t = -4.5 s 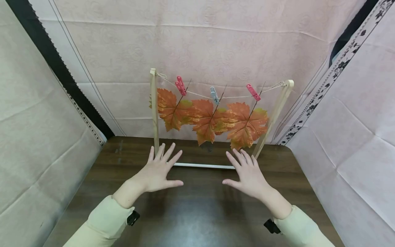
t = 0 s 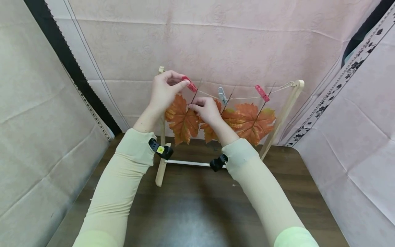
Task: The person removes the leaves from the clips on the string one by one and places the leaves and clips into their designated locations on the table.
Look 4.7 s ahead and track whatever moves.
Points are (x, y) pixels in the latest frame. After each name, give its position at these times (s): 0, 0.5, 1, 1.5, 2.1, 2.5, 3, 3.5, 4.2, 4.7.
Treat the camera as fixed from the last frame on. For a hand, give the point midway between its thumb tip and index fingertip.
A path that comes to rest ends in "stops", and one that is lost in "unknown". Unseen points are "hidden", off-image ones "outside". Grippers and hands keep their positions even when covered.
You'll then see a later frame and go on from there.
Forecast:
orange maple leaf: (183, 121) (186, 126) (193, 138) (205, 151) (223, 169) (236, 182) (252, 197) (257, 207) (258, 217) (258, 215)
red clothespin: (190, 84) (186, 80) (178, 92) (171, 107) (166, 128) (162, 139) (156, 156) (152, 176) (153, 184) (152, 185)
left hand: (186, 80) (182, 76) (174, 89) (168, 103) (162, 124) (158, 134) (152, 151) (148, 170) (147, 181) (145, 184)
right hand: (187, 106) (189, 111) (195, 122) (208, 134) (225, 152) (237, 163) (247, 180) (251, 190) (247, 196) (248, 192)

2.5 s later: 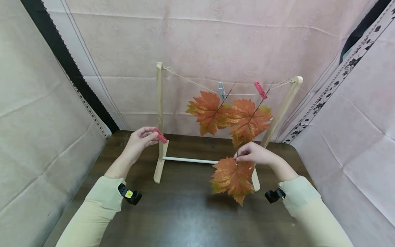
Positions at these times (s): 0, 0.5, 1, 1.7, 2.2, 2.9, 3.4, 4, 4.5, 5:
orange maple leaf: (234, 178) (250, 194) (255, 203) (256, 213) (255, 211) stops
red clothespin: (160, 136) (154, 153) (150, 174) (152, 181) stops
left hand: (156, 131) (150, 148) (146, 167) (145, 179) (143, 181) (147, 154) (160, 138) (177, 121) (190, 104) (206, 89)
right hand: (235, 160) (245, 176) (249, 187) (245, 193) (246, 189) (238, 169) (236, 157) (235, 142) (233, 126) (231, 112)

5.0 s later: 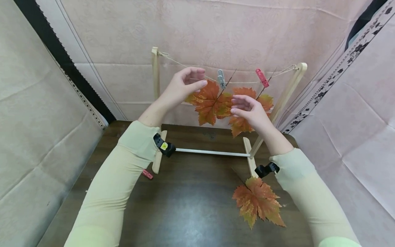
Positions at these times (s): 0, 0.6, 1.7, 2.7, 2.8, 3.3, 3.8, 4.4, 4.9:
orange maple leaf: (209, 103) (209, 103) (210, 113) (212, 115) (212, 116) (213, 124) (223, 147) (238, 167) (246, 182)
light blue clothespin: (221, 78) (221, 78) (221, 82) (224, 77) (222, 74) (211, 75) (191, 96) (170, 127) (153, 149)
left hand: (205, 78) (217, 64) (222, 75) (217, 69) (215, 67) (203, 69) (184, 91) (164, 122) (149, 145)
right hand: (230, 102) (225, 89) (218, 97) (220, 102) (220, 102) (221, 109) (229, 128) (239, 149) (243, 161)

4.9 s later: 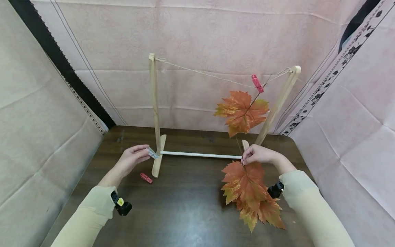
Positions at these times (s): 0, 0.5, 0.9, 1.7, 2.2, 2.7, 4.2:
orange maple leaf: (245, 184) (249, 191) (251, 195) stops
light blue clothespin: (152, 153) (143, 169) (143, 179) (145, 180) (145, 180) (142, 177) (142, 177)
left hand: (148, 149) (136, 164) (137, 174) (138, 176) (138, 176) (133, 160) (171, 121)
right hand: (242, 163) (244, 171) (245, 176) (244, 176) (243, 174) (245, 165) (253, 135)

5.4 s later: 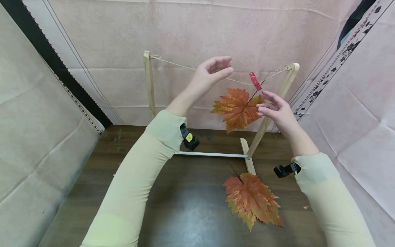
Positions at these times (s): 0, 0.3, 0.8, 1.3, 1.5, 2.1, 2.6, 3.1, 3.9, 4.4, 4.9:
orange maple leaf: (239, 109) (239, 109) (237, 114) (239, 119) (240, 119) (242, 120) (240, 123) (239, 126) (242, 136) (245, 144) (248, 155)
red clothespin: (256, 81) (256, 81) (256, 82) (256, 85) (256, 85) (256, 86) (253, 84) (247, 74) (217, 97) (193, 114) (174, 133)
left hand: (230, 64) (241, 60) (254, 71) (255, 77) (254, 77) (253, 79) (248, 77) (238, 68) (210, 92) (186, 110) (168, 127)
right hand: (258, 99) (255, 96) (250, 98) (251, 100) (251, 100) (250, 99) (249, 104) (246, 105) (248, 115) (249, 123) (248, 134)

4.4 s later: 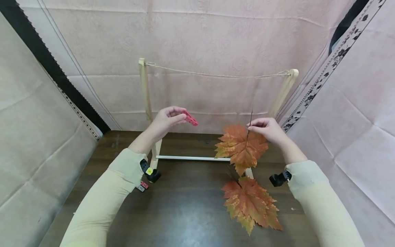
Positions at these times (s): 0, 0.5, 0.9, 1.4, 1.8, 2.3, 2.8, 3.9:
orange maple leaf: (243, 148) (246, 159) (246, 165) (248, 176) (248, 179) (250, 183) (252, 190) (253, 198)
red clothespin: (191, 119) (173, 137) (157, 143) (139, 158) (129, 177) (128, 184) (130, 187) (132, 188)
left hand: (185, 114) (166, 132) (152, 138) (133, 153) (124, 170) (123, 178) (125, 182) (128, 182)
right hand: (247, 127) (246, 137) (244, 144) (244, 154) (244, 157) (245, 160) (245, 167) (249, 176)

